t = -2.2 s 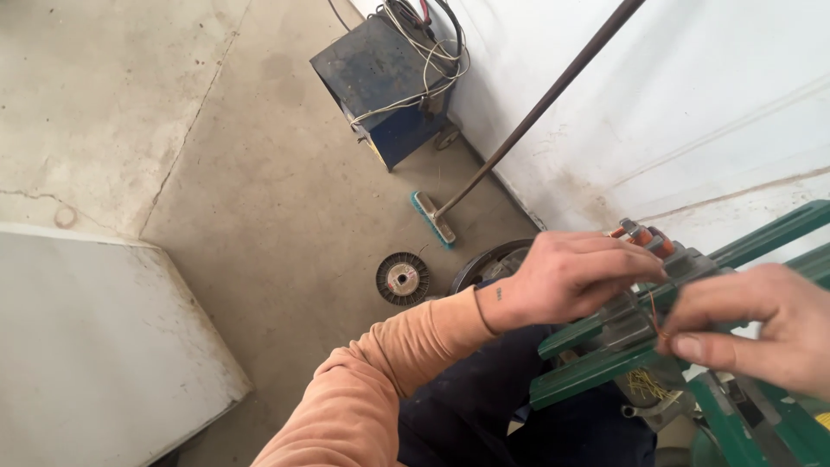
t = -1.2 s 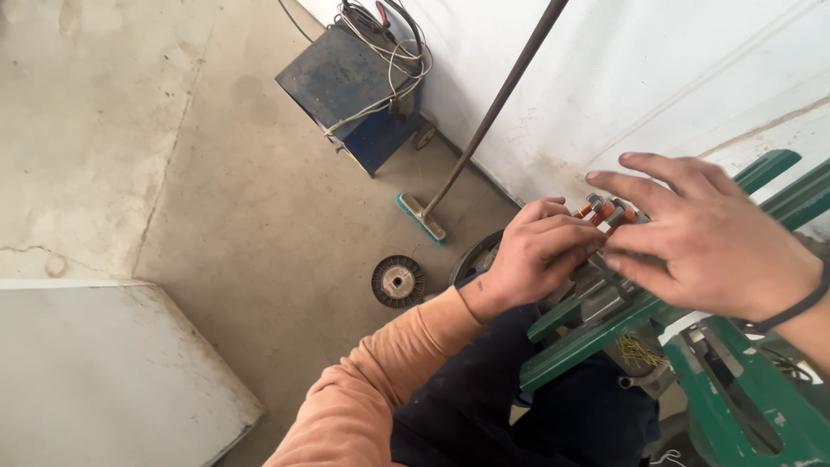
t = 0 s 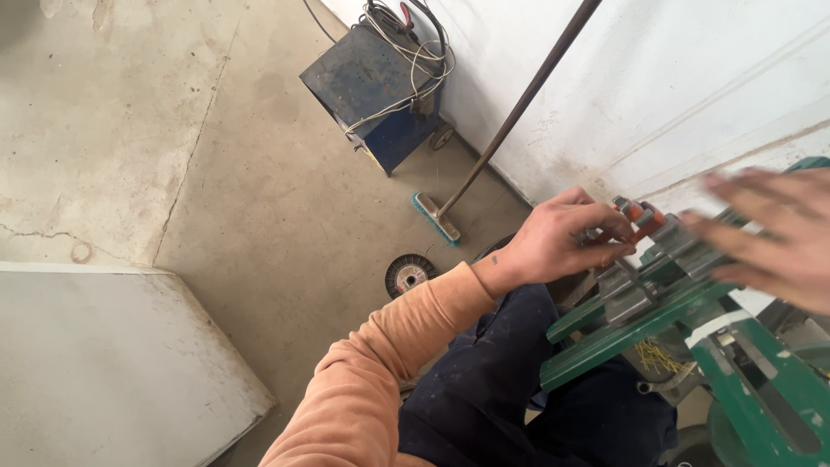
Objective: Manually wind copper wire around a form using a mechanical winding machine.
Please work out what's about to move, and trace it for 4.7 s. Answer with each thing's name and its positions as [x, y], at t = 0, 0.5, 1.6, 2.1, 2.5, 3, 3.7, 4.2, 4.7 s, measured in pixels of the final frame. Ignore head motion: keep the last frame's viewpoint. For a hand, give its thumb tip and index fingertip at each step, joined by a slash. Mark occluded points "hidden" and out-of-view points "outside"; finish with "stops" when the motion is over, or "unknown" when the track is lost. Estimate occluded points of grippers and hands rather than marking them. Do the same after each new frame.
copper wire coil: [639, 226] [627, 203] [573, 211] [591, 226] stops
left hand: [622, 254]/[629, 235] [610, 225]/[637, 217] [548, 182]/[562, 221] [545, 219]/[531, 202] [462, 245]/[457, 244] [470, 229]/[481, 220] [469, 216]/[467, 222] [476, 238]/[479, 229] [619, 161]/[629, 147]

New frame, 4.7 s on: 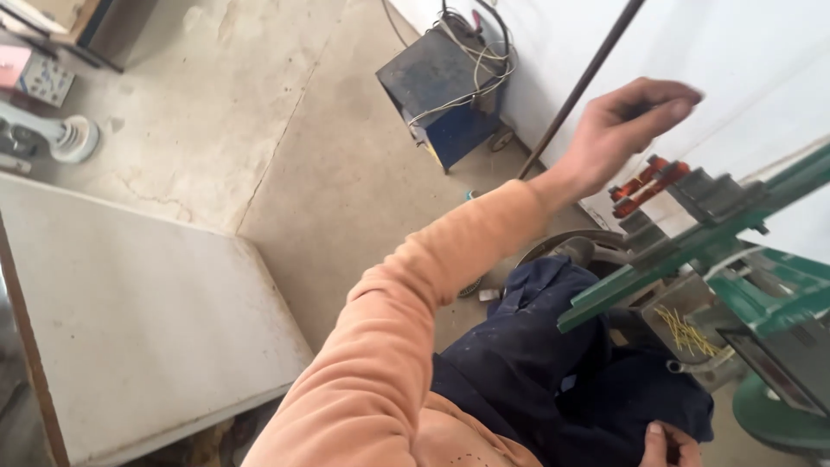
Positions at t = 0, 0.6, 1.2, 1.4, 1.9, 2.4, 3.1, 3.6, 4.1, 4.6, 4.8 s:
copper wire coil: [648, 188] [648, 188] [648, 188] [648, 188] [648, 188] [637, 192] [635, 180] [634, 180] [618, 175] stops
metal wrench: hidden hidden hidden hidden hidden hidden [641, 349] [647, 370] [653, 393] [632, 426] [590, 401]
left hand: [681, 114]/[693, 103] [550, 180]/[541, 178] [592, 143]/[597, 135] [588, 182]/[592, 183] [598, 179]/[604, 163] [609, 182]/[613, 188] [623, 154]/[614, 158] [615, 161]/[607, 156] [610, 143]/[597, 147] unknown
right hand: [653, 419]/[657, 427] [658, 424]/[660, 430] [663, 424]/[666, 430] [640, 424]/[646, 426] [619, 422]/[621, 423] [614, 421]/[615, 423] [623, 373]/[644, 370] [637, 347]/[647, 351] [671, 392]/[666, 394] [615, 465]/[607, 427] [577, 439]/[562, 415]

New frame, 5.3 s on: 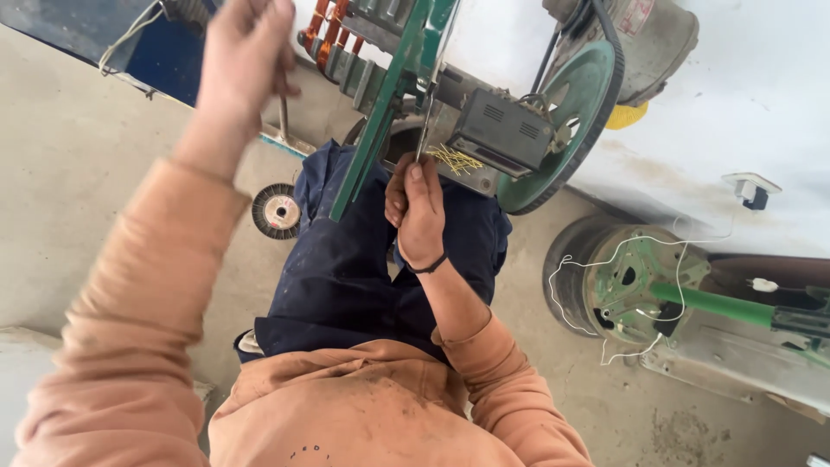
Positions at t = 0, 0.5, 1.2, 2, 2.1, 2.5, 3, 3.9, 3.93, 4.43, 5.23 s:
copper wire coil: [324, 29] [324, 29] [324, 29] [324, 29] [324, 29] [324, 29] [324, 29] [347, 31] [351, 34] [360, 44] [351, 32]
metal wrench: [425, 130] [430, 132] [423, 146] [427, 147] [429, 132] [421, 161] [420, 149] [464, 251] [461, 251] [455, 242] [454, 239]
green winding arm with stepped form: [393, 80] [404, 68] [407, 76] [412, 70] [416, 67] [412, 67] stops
left hand: [294, 21]/[293, 34] [360, 153]/[380, 146] [362, 169]/[380, 149] [373, 159]/[391, 148] [374, 155]/[391, 150] [373, 154]/[387, 154] [367, 155]/[388, 148] [323, 34]/[342, 30] [333, 34]/[352, 26] [362, 48]/[377, 49] [351, 61]/[367, 53]
right hand: [416, 162]/[400, 170] [415, 166]/[400, 171] [418, 174]/[392, 192] [411, 163]/[414, 159] [417, 149]/[427, 140] [411, 186]/[399, 204] [419, 171]/[399, 201] [455, 263]/[466, 272] [452, 261]/[465, 271] [448, 256]/[463, 269] [447, 253]/[461, 267]

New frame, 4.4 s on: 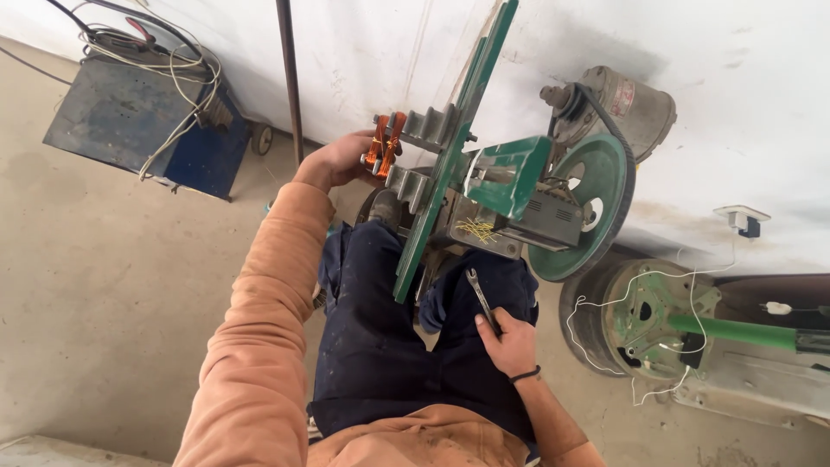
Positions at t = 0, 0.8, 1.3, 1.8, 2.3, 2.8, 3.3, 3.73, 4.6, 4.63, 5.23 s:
copper wire coil: [385, 144] [378, 137] [375, 136] [376, 135] [381, 137] [380, 137] [371, 132] [367, 131] [357, 135] [357, 135] [319, 163]
metal wrench: [482, 301] [481, 299] [482, 298] [483, 296] [483, 295] [483, 295] [482, 294] [485, 296] [487, 296] [486, 295] [556, 286]
left hand: [382, 143]/[394, 141] [374, 155]/[385, 146] [372, 151]/[382, 141] [375, 143]/[380, 141] [371, 137]/[391, 121] [373, 138]/[383, 120] [362, 148]/[371, 137] [351, 141]/[357, 134] [345, 124]/[352, 114] [343, 122]/[348, 115] [281, 155]/[282, 147]
right hand: [478, 315]/[493, 326] [477, 313]/[491, 325] [478, 311]/[491, 322] [478, 310]/[491, 320] [478, 310]/[493, 320] [479, 309]/[495, 321] [478, 311]/[489, 318] [481, 312]/[491, 317] [483, 310]/[494, 317] [483, 311]/[493, 317] [538, 315]/[525, 315]

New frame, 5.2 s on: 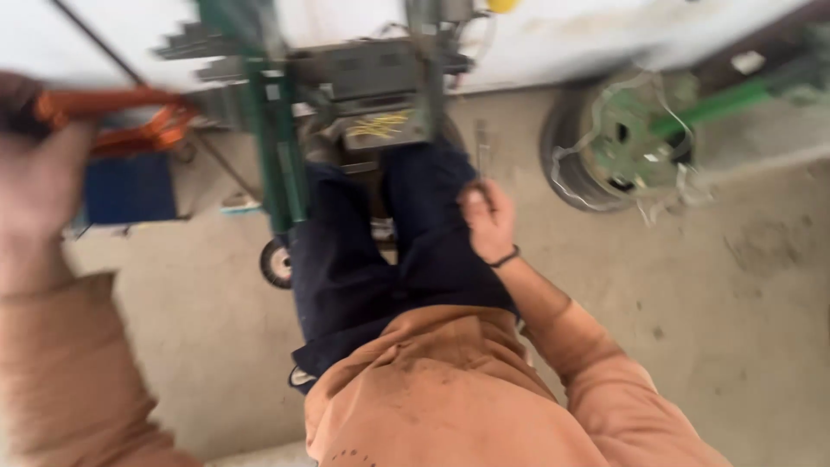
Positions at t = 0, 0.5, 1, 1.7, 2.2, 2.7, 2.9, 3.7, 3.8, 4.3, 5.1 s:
copper wire coil: [114, 121] [288, 275] [420, 249] [523, 214] [508, 261] [536, 342] [567, 400] outside outside outside outside
metal wrench: [482, 156] [604, 179] [493, 212] [651, 69] [475, 70] [388, 58] hidden hidden hidden hidden hidden
left hand: [87, 131]/[77, 121] [278, 278]/[276, 258] [433, 237]/[428, 221] [509, 251]/[491, 232] [533, 271]/[508, 260] [572, 347]/[548, 349] [589, 402]/[572, 410] outside outside outside outside
right hand: [473, 194]/[465, 200] [568, 198]/[559, 189] [509, 240]/[482, 235] [648, 82]/[612, 90] [486, 83]/[493, 70] [394, 67]/[396, 52] [384, 16]/[386, 16] outside outside outside outside

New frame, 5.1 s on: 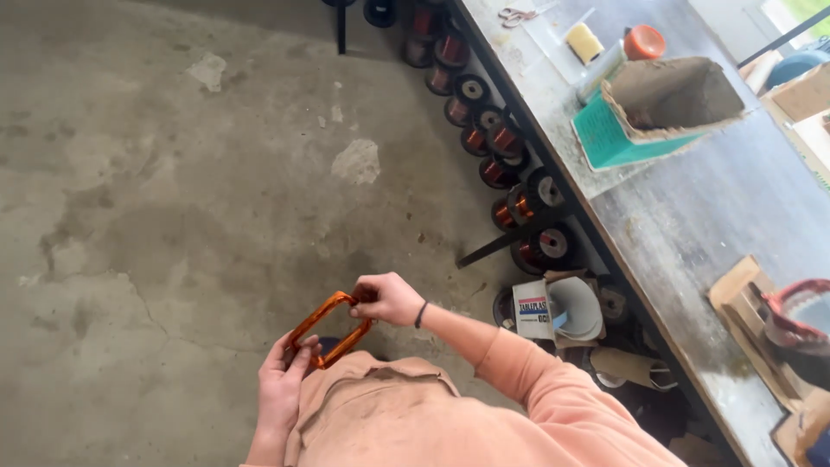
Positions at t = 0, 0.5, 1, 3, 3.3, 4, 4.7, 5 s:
copper wire coil: [328, 330] [372, 274] [460, 68] [480, 287] [480, 287] hidden hidden hidden
left hand: [304, 347]/[303, 329] [346, 300]/[346, 287] [279, 249]/[280, 234] [386, 306]/[395, 286] [448, 419]/[463, 409] outside [546, 423]/[515, 423] outside
right hand: [354, 312]/[358, 301] [393, 259]/[388, 247] [476, 80]/[472, 67] unknown

